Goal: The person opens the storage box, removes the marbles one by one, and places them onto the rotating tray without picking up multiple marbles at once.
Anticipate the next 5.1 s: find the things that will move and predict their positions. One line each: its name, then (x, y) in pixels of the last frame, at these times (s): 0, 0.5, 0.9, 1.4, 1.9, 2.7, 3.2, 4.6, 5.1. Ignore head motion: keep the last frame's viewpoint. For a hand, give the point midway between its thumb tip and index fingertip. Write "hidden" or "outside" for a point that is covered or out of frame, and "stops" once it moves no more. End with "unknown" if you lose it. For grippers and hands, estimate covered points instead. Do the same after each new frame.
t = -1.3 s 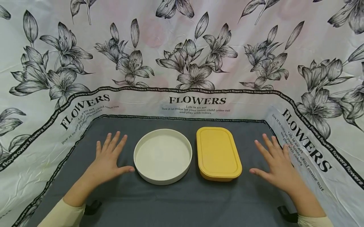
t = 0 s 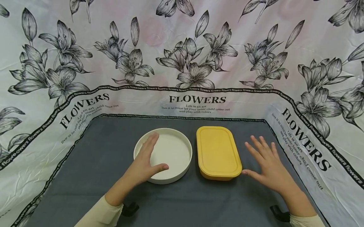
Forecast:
left hand: (168, 150) (179, 153) (187, 158) (199, 160) (207, 164) (208, 165) (207, 163) (211, 163) (211, 163)
right hand: (246, 157) (243, 158) (241, 159) (239, 161) (235, 164) (228, 169) (225, 169) (222, 173) (222, 173)

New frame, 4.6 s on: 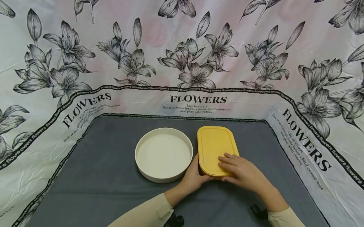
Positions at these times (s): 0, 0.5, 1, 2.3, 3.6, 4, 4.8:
yellow storage box lid: (218, 151) (219, 151) (220, 149) (221, 143) (231, 132) (238, 129) (258, 129)
right hand: (223, 172) (223, 171) (224, 169) (229, 157) (245, 142) (255, 139) (277, 135)

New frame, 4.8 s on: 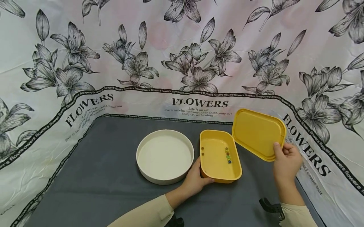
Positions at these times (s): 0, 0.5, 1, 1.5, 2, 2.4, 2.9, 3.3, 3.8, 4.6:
yellow storage box lid: (259, 134) (262, 144) (264, 149) (266, 153) (263, 157) (262, 158) stops
left hand: (213, 164) (212, 165) (212, 166) (211, 166) (211, 165) (212, 165) (211, 166) (212, 166) (212, 161) (204, 147)
right hand: (278, 141) (284, 151) unknown

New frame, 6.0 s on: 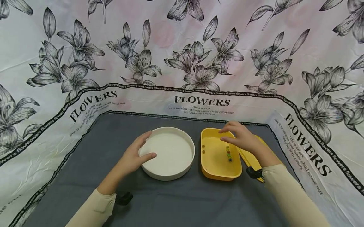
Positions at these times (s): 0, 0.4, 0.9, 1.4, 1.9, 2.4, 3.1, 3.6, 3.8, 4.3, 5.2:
small brownish glass marble: (204, 152) (204, 152) (204, 152) (204, 152) (204, 153) (204, 152) (202, 138) (189, 131) (182, 131) (169, 132) (163, 136)
left hand: (157, 143) (147, 145) (143, 150) (144, 153) stops
right hand: (222, 137) (216, 136) (210, 139) (207, 147) (206, 153) (206, 150) (205, 138) (193, 131) (187, 130) (174, 132) (170, 135)

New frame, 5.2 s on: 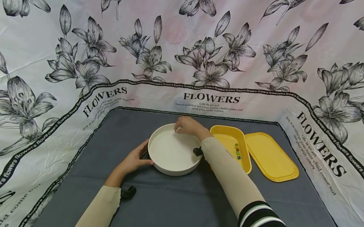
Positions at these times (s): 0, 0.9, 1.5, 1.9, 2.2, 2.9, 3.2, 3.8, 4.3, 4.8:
small brownish glass marble: (176, 131) (183, 164) stops
right hand: (179, 131) (193, 124) (206, 127) (211, 130) (213, 132) (216, 138) (216, 140) (215, 144) (215, 144) (217, 141)

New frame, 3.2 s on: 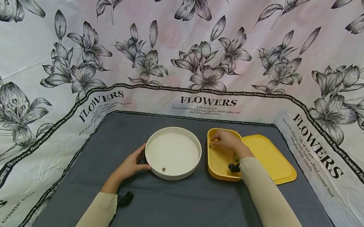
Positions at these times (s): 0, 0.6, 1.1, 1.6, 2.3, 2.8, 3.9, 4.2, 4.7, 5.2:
small brownish glass marble: (210, 146) (210, 147) (210, 148) (212, 144) (214, 139) (207, 138) (186, 133) (181, 132) (175, 135) (174, 142)
right hand: (214, 143) (213, 148) (212, 147) (214, 144) (215, 140) (209, 139) (189, 134) (184, 133) (178, 135) (177, 136)

